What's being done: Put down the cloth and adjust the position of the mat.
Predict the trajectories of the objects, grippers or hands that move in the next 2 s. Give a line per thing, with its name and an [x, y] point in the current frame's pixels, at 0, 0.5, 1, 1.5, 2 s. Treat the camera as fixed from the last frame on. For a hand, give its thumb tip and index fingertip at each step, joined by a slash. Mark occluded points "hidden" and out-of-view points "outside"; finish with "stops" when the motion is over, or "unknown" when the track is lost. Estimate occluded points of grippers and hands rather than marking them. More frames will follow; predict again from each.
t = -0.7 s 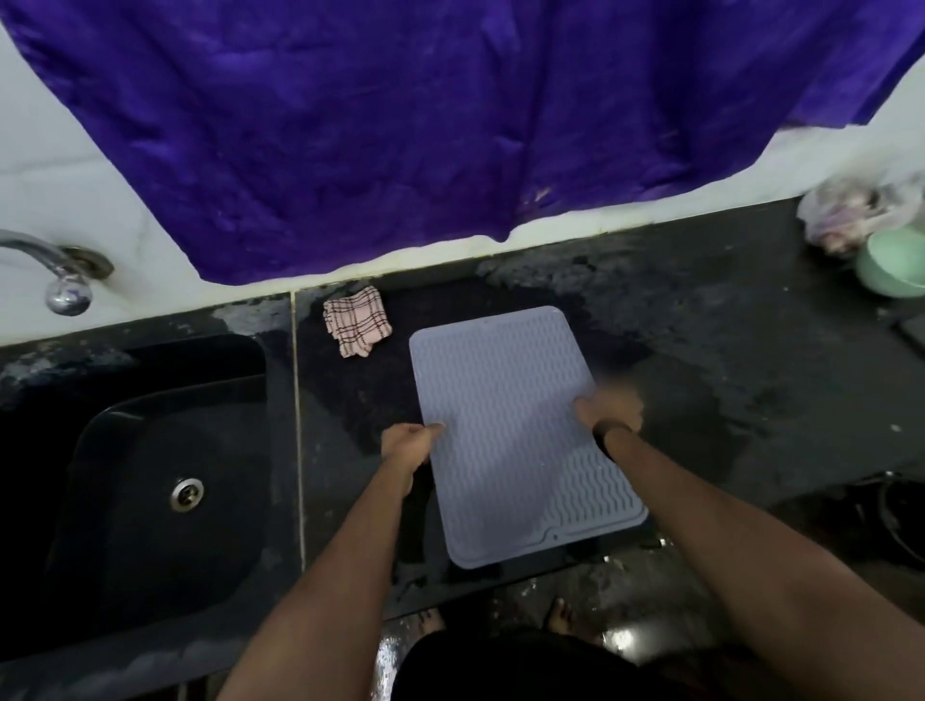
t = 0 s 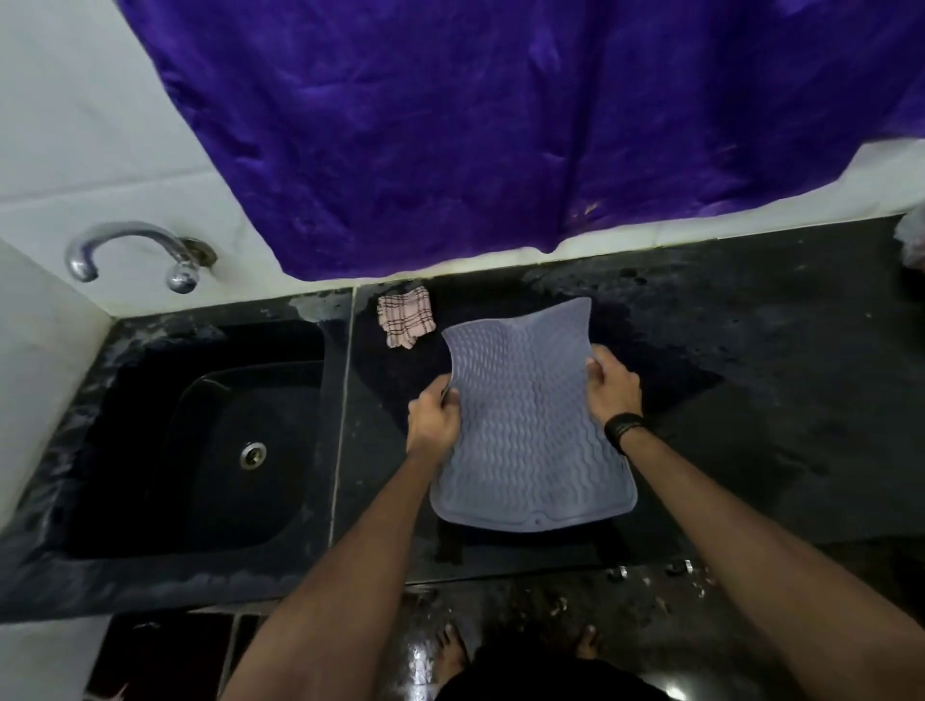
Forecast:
gray ribbed silicone mat: [529, 421] [425, 459] [424, 461] [415, 455] [433, 453]
left hand: [448, 392]/[459, 381] [343, 443]/[352, 434] [346, 459]/[350, 461] [334, 429]/[343, 426] [345, 445]/[347, 448]
right hand: [591, 355]/[583, 352] [493, 402]/[488, 390] [492, 412]/[496, 404] [491, 388]/[484, 375] [502, 416]/[510, 407]

